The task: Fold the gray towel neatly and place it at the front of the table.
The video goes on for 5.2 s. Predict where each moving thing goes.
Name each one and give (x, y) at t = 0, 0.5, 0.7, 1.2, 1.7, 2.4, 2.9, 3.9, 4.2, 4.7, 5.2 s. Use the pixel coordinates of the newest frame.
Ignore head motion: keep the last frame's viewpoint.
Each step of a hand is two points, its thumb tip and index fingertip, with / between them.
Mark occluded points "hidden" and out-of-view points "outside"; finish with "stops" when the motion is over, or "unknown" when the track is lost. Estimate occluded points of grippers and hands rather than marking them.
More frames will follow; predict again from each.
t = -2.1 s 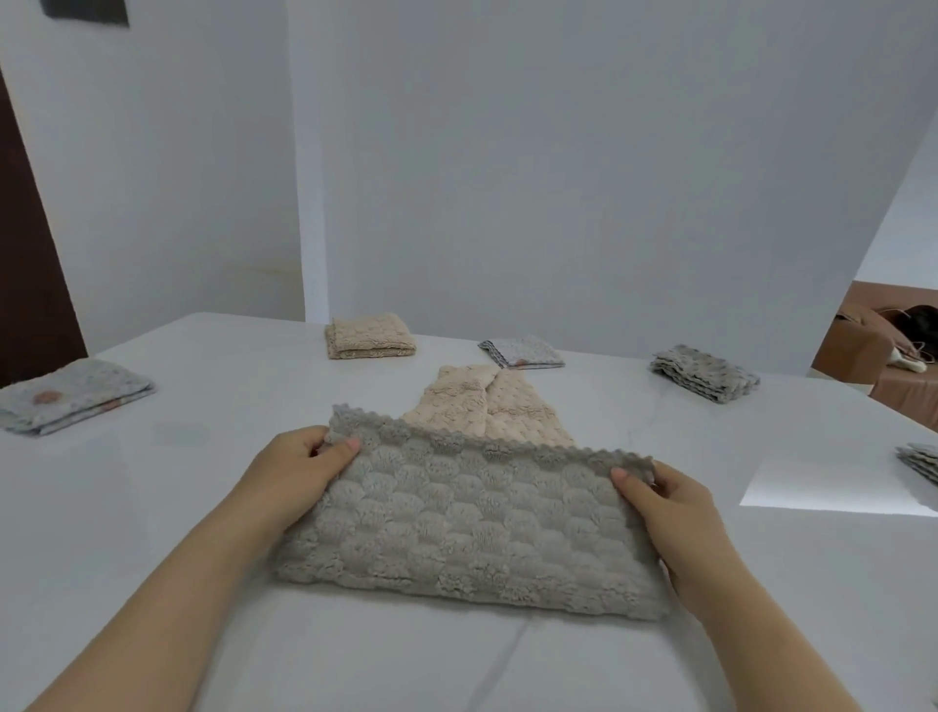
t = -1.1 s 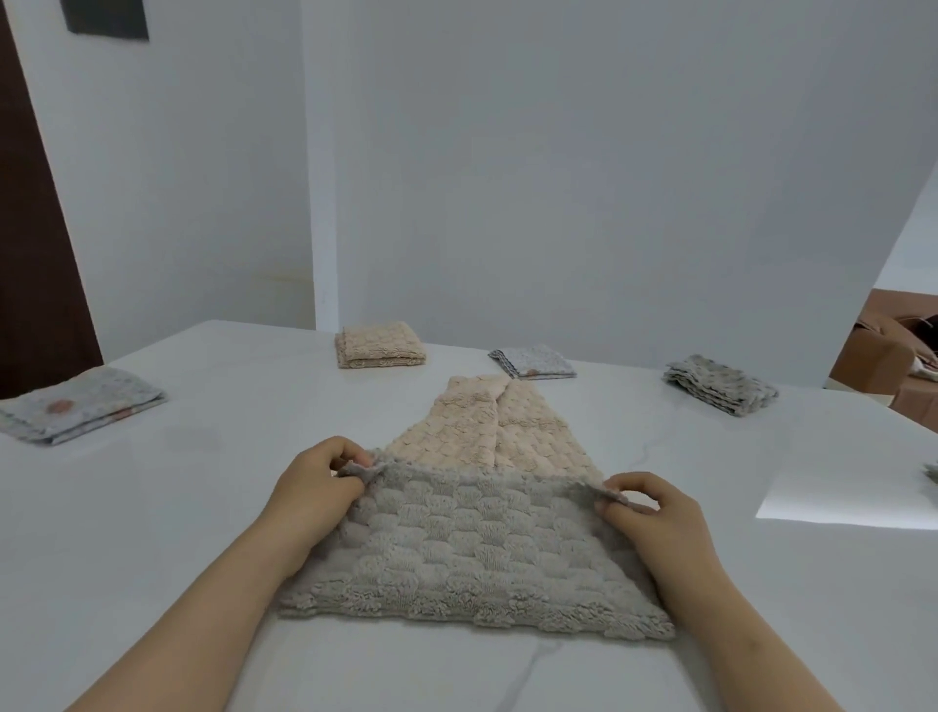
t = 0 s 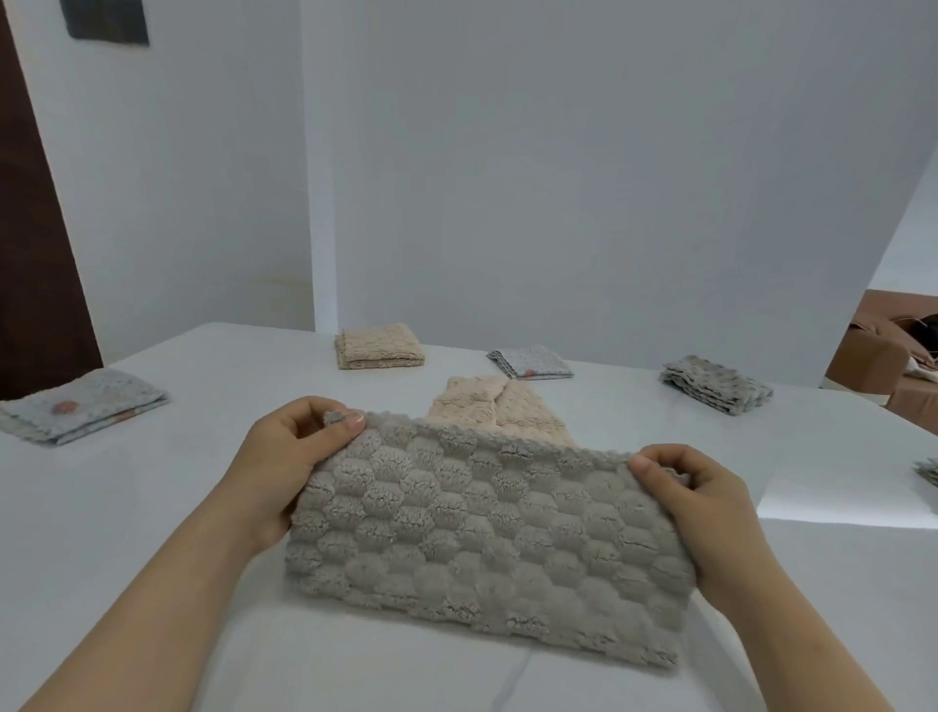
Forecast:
gray textured towel: (491, 536) (493, 594) (494, 595) (496, 574) (490, 576) (496, 565) (519, 564) (496, 558) (435, 559) (419, 563) (421, 562)
left hand: (363, 418)/(354, 420) (367, 487)/(371, 482) (378, 503)/(378, 484) (379, 479)/(376, 480) (384, 463)/(379, 462) (384, 472)/(367, 458) (533, 564)/(518, 494) (435, 451)/(453, 463) (386, 418)/(408, 453) (391, 504)/(405, 493) (404, 537)/(413, 493)
right hand: (622, 459)/(627, 469) (612, 518)/(610, 525) (605, 531)/(603, 534) (628, 492)/(620, 496) (608, 506)/(627, 522) (626, 493)/(630, 495) (612, 548)/(609, 473) (561, 469)/(570, 403) (419, 485)/(429, 410) (454, 523)/(438, 510) (430, 540)/(434, 489)

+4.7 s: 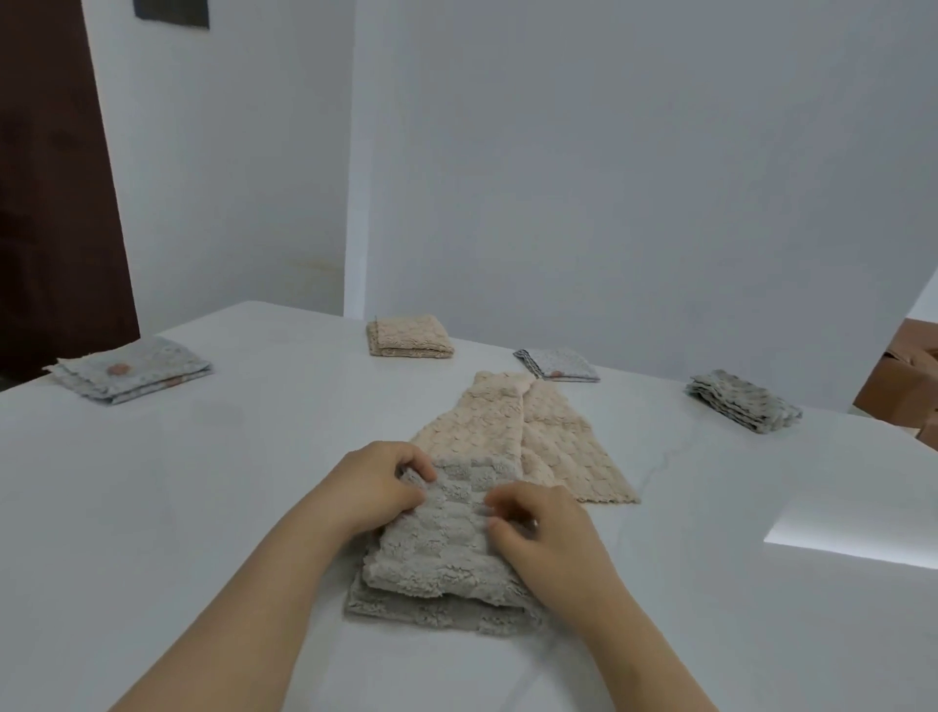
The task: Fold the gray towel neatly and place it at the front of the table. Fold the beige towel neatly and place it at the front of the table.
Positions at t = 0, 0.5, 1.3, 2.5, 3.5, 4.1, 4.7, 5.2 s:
gray textured towel: (447, 546) (449, 549) (534, 639) outside (577, 624) stops
beige textured towel: (523, 435) (523, 435) (523, 435) (523, 435) (525, 425) (481, 436) (442, 454) (436, 462)
left hand: (425, 487)/(440, 478) (437, 519)/(445, 479) (477, 568)/(451, 504) (616, 680)/(607, 623) (480, 442)/(485, 420) (441, 467)/(429, 450) (400, 469)/(393, 465) (416, 462)/(415, 444)
right hand: (488, 510)/(472, 496) (461, 524)/(465, 477) (576, 592)/(594, 524) outside/(748, 667) (521, 466)/(516, 444) (493, 469)/(489, 462) (497, 468)/(493, 472) (469, 475)/(478, 448)

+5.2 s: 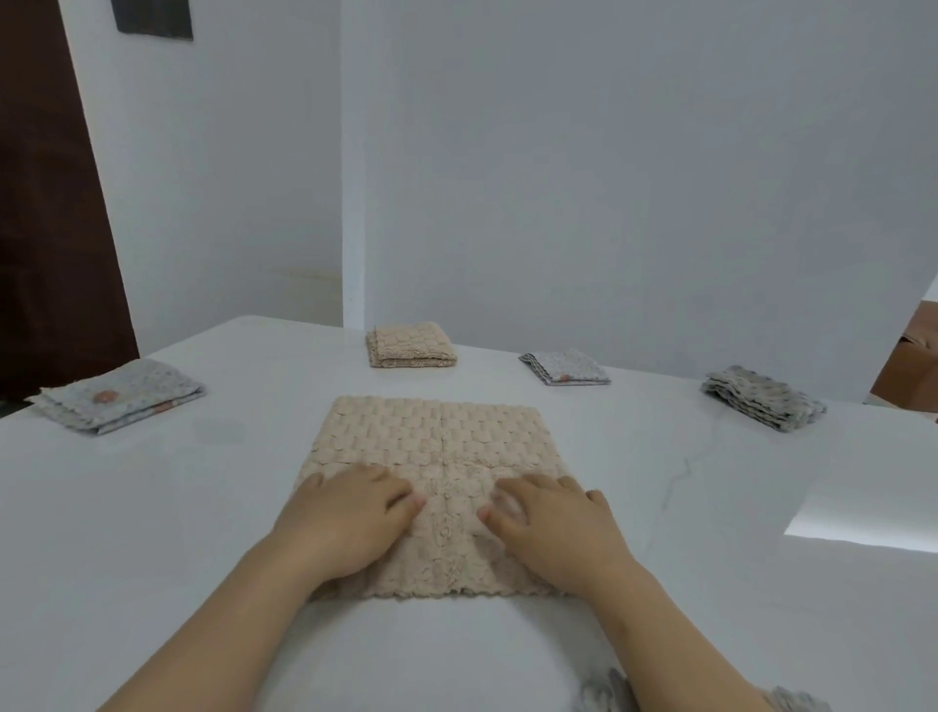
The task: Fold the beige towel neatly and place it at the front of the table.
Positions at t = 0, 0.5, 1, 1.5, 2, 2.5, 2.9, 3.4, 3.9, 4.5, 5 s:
beige textured towel: (443, 484) (438, 493) (442, 486) (439, 471) (434, 473) (438, 468) (441, 517) (439, 492) (441, 498) (445, 492) (439, 479)
left hand: (421, 486)/(420, 464) (389, 493)/(377, 452) (415, 590)/(421, 542) (363, 493)/(394, 451) (321, 474)/(330, 466) (328, 438)/(329, 450) (334, 465)/(330, 488) (331, 415)/(330, 440) (350, 429)/(341, 434) (355, 420)/(351, 419) (341, 396)/(337, 390)
right hand: (479, 498)/(487, 466) (491, 505)/(527, 465) (439, 603)/(443, 552) (505, 524)/(493, 522) (526, 546)/(520, 530) (540, 472)/(539, 485) (540, 511)/(551, 527) (561, 434)/(558, 440) (557, 452)/(554, 461) (552, 440)/(551, 442) (552, 418)/(554, 419)

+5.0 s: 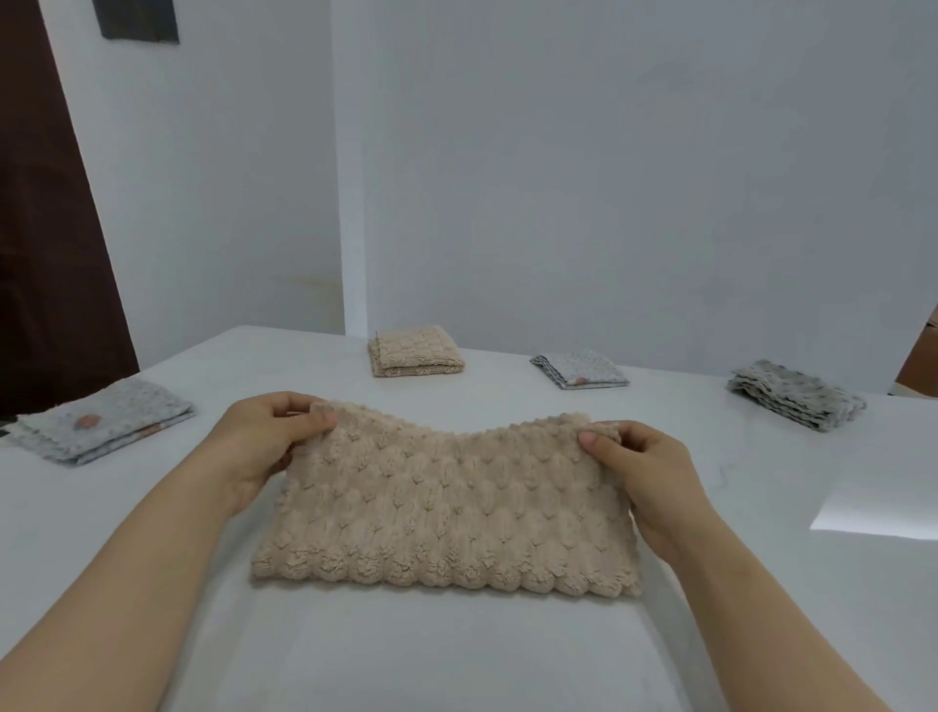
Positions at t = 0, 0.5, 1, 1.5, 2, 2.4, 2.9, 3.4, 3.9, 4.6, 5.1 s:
beige textured towel: (451, 506) (468, 425) (474, 456) (489, 518) (493, 500) (517, 507) (504, 502) (439, 504) (424, 494) stops
left hand: (339, 414)/(335, 409) (323, 353)/(312, 356) (330, 353)/(321, 359) (378, 482)/(377, 472) (382, 481)/(384, 451) (480, 484)/(475, 430) (488, 502)/(483, 460) (426, 436)/(424, 424) (383, 481)/(391, 469) (418, 476)/(416, 445) (415, 474)/(419, 446)
right hand: (576, 432)/(578, 433) (627, 383)/(639, 394) (622, 385)/(646, 398) (613, 453)/(605, 434) (618, 456)/(638, 392) (615, 492)/(625, 437) (604, 420)/(608, 363) (445, 430)/(453, 390) (473, 472)/(462, 463) (443, 506)/(450, 460) (443, 497)/(441, 464)

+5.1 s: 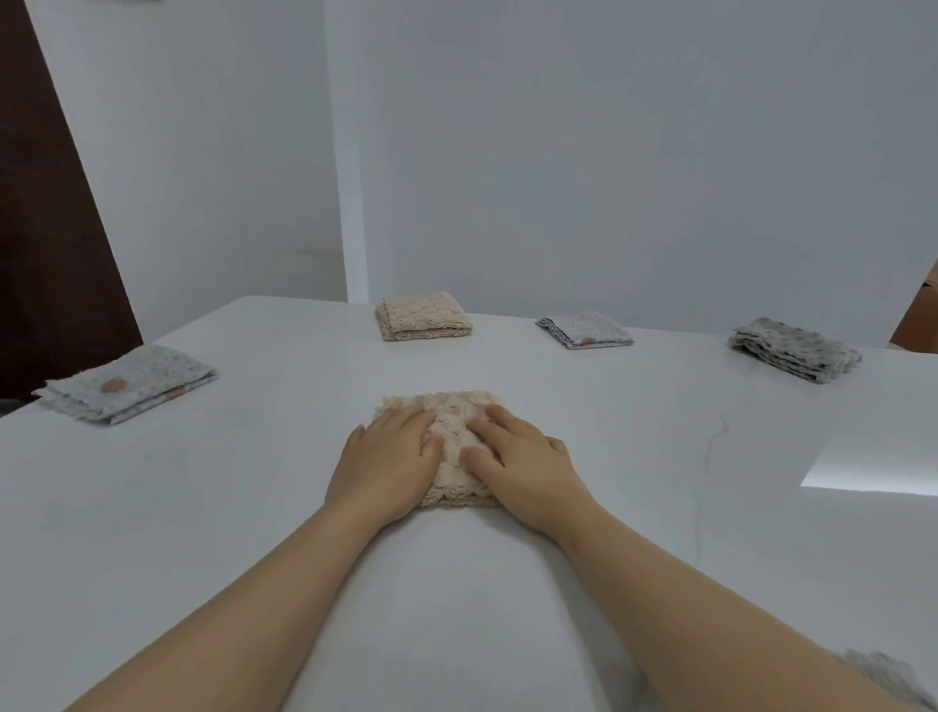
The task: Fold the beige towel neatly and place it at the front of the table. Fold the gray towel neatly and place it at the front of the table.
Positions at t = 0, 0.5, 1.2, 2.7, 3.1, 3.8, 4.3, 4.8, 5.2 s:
gray textured towel: (887, 678) (887, 678) (887, 678) (887, 678) (887, 678) (887, 678) (887, 678) outside outside
beige textured towel: (448, 448) (438, 468) (434, 542) outside outside outside (220, 695) stops
left hand: (435, 425)/(437, 401) (428, 428)/(396, 414) (379, 498)/(368, 490) outside (115, 671)/(164, 536) (198, 618)/(242, 576) (608, 710)/(613, 671) outside outside/(674, 682)
right hand: (463, 444)/(459, 416) (475, 444)/(483, 401) (473, 504)/(469, 513) outside outside/(329, 569) (276, 669)/(370, 579) outside/(773, 667) outside outside

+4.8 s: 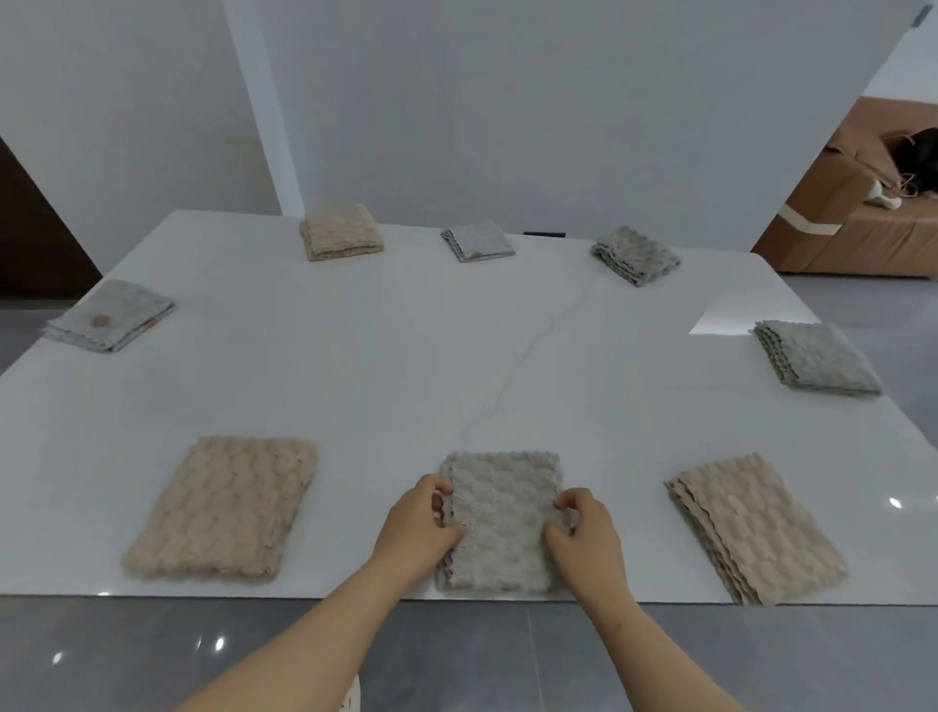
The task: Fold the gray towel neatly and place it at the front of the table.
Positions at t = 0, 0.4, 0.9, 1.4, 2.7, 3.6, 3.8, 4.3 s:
gray textured towel: (501, 521) (487, 508) (489, 513) (498, 514) stops
beige checkered towel: (758, 527) (758, 527) (758, 527) (758, 527) (698, 516) (705, 523) (717, 525) (748, 528)
left hand: (468, 523)/(456, 489) (447, 506)/(439, 468) (448, 498)/(443, 474) (552, 454)/(561, 451) (683, 507)/(672, 500) (675, 509)/(661, 500) (675, 472)/(667, 456) (768, 430)/(758, 420)
right hand: (549, 522)/(549, 502) (528, 511)/(535, 488) (532, 512)/(547, 486) (612, 482)/(603, 469) (765, 519)/(770, 477) (751, 520)/(751, 497) (768, 503)/(766, 485) (808, 462)/(796, 443)

